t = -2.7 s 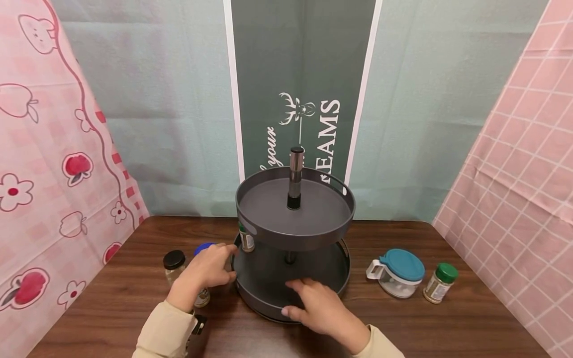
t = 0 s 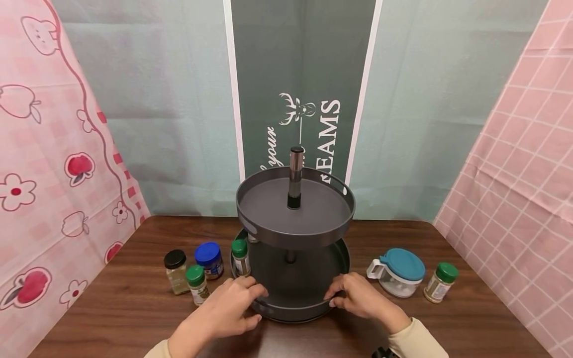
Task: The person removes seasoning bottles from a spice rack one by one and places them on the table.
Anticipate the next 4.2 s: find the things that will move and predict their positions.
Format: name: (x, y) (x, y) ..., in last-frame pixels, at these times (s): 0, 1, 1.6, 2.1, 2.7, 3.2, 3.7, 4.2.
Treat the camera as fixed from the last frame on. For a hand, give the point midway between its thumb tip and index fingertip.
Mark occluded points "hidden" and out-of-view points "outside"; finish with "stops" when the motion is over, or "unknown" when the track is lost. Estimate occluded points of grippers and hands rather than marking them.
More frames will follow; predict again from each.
green-capped seasoning bottle: (241, 258) (241, 259) (241, 259) (241, 259) (241, 263) (246, 272) (257, 283) (263, 287)
green-capped seasoning bottle: (252, 236) (251, 236) (251, 236) (251, 236) (249, 235) (243, 237) (239, 247) (238, 252)
left hand: (268, 313) (259, 314) (239, 310) (239, 313) (245, 320) (259, 331) (272, 339) (278, 343)
right hand: (334, 307) (328, 306) (296, 309) (286, 314) (292, 315) (311, 315) (331, 310) (339, 304)

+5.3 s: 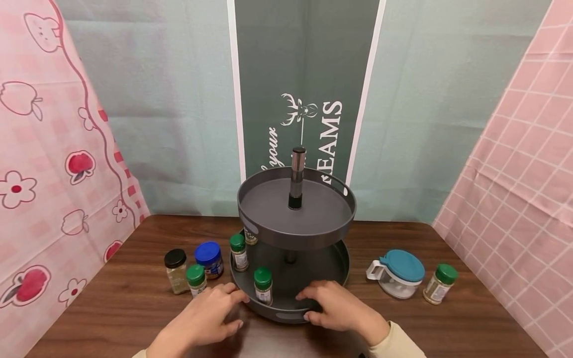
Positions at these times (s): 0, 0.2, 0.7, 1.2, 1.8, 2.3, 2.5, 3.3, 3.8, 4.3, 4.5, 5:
green-capped seasoning bottle: (263, 286) (263, 286) (263, 286) (263, 286) (274, 289) (290, 292) (292, 293) stops
green-capped seasoning bottle: (239, 253) (239, 253) (239, 253) (239, 253) (240, 260) (243, 272) stops
green-capped seasoning bottle: (251, 235) (251, 235) (251, 235) (251, 235) (244, 234) (240, 240) stops
left hand: (249, 319) (245, 315) (237, 314) (237, 316) (251, 334) (267, 340) (269, 342) (273, 331) (279, 311) (289, 293) (297, 291) (311, 293)
right hand: (307, 312) (297, 314) (289, 316) (291, 317) (306, 317) (324, 314) (326, 313) (340, 276) (351, 271) (351, 279) stops

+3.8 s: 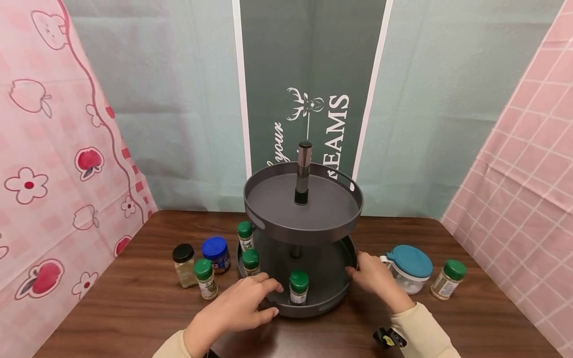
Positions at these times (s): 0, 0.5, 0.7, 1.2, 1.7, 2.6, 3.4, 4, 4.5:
green-capped seasoning bottle: (299, 288) (299, 288) (299, 288) (301, 288) (301, 288) (296, 279) (292, 277) (278, 282) (256, 283)
left hand: (285, 306) (296, 288) (304, 287) (317, 289) (316, 294) (313, 277) (308, 275) (291, 279) (269, 279)

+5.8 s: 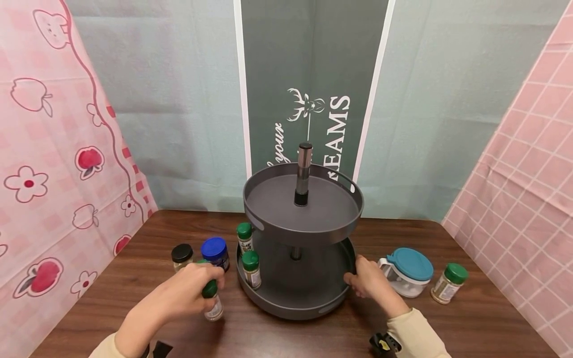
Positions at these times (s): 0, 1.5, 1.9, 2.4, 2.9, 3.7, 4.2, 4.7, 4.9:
green-capped seasoning bottle: (211, 300) (169, 292) (161, 289) (161, 290) (163, 291) (154, 292) stops
left hand: (219, 300) (174, 291) (168, 288) (168, 287) (168, 288) (178, 281) (182, 279) (190, 281) (194, 282)

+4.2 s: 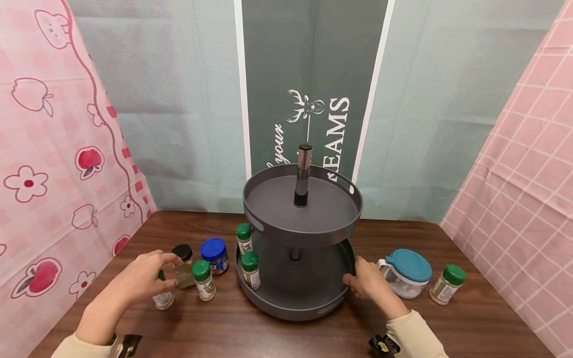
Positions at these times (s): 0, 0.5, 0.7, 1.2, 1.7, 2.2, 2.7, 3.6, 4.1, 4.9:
left hand: (182, 279) (189, 281) (194, 282) (212, 279) (233, 271) (247, 266) (258, 265) (260, 274) (260, 275) (262, 261)

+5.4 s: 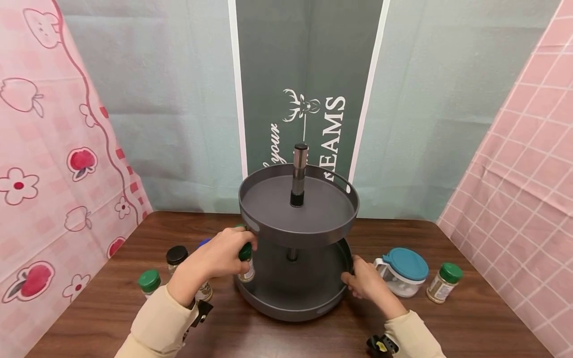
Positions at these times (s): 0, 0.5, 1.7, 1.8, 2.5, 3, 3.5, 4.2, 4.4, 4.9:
green-capped seasoning bottle: (245, 263) (235, 269) (196, 297) (192, 299) (178, 298) (177, 299) (176, 298) (176, 299) (176, 299) hidden
left hand: (255, 260) (244, 268) (201, 298) (198, 300) (183, 298) (181, 298) (181, 298) (191, 285) (198, 279) (225, 284)
right hand: (357, 269) (356, 269) (356, 270) (356, 270) (356, 269) (356, 270) (355, 270) (352, 264) (347, 266) (328, 277)

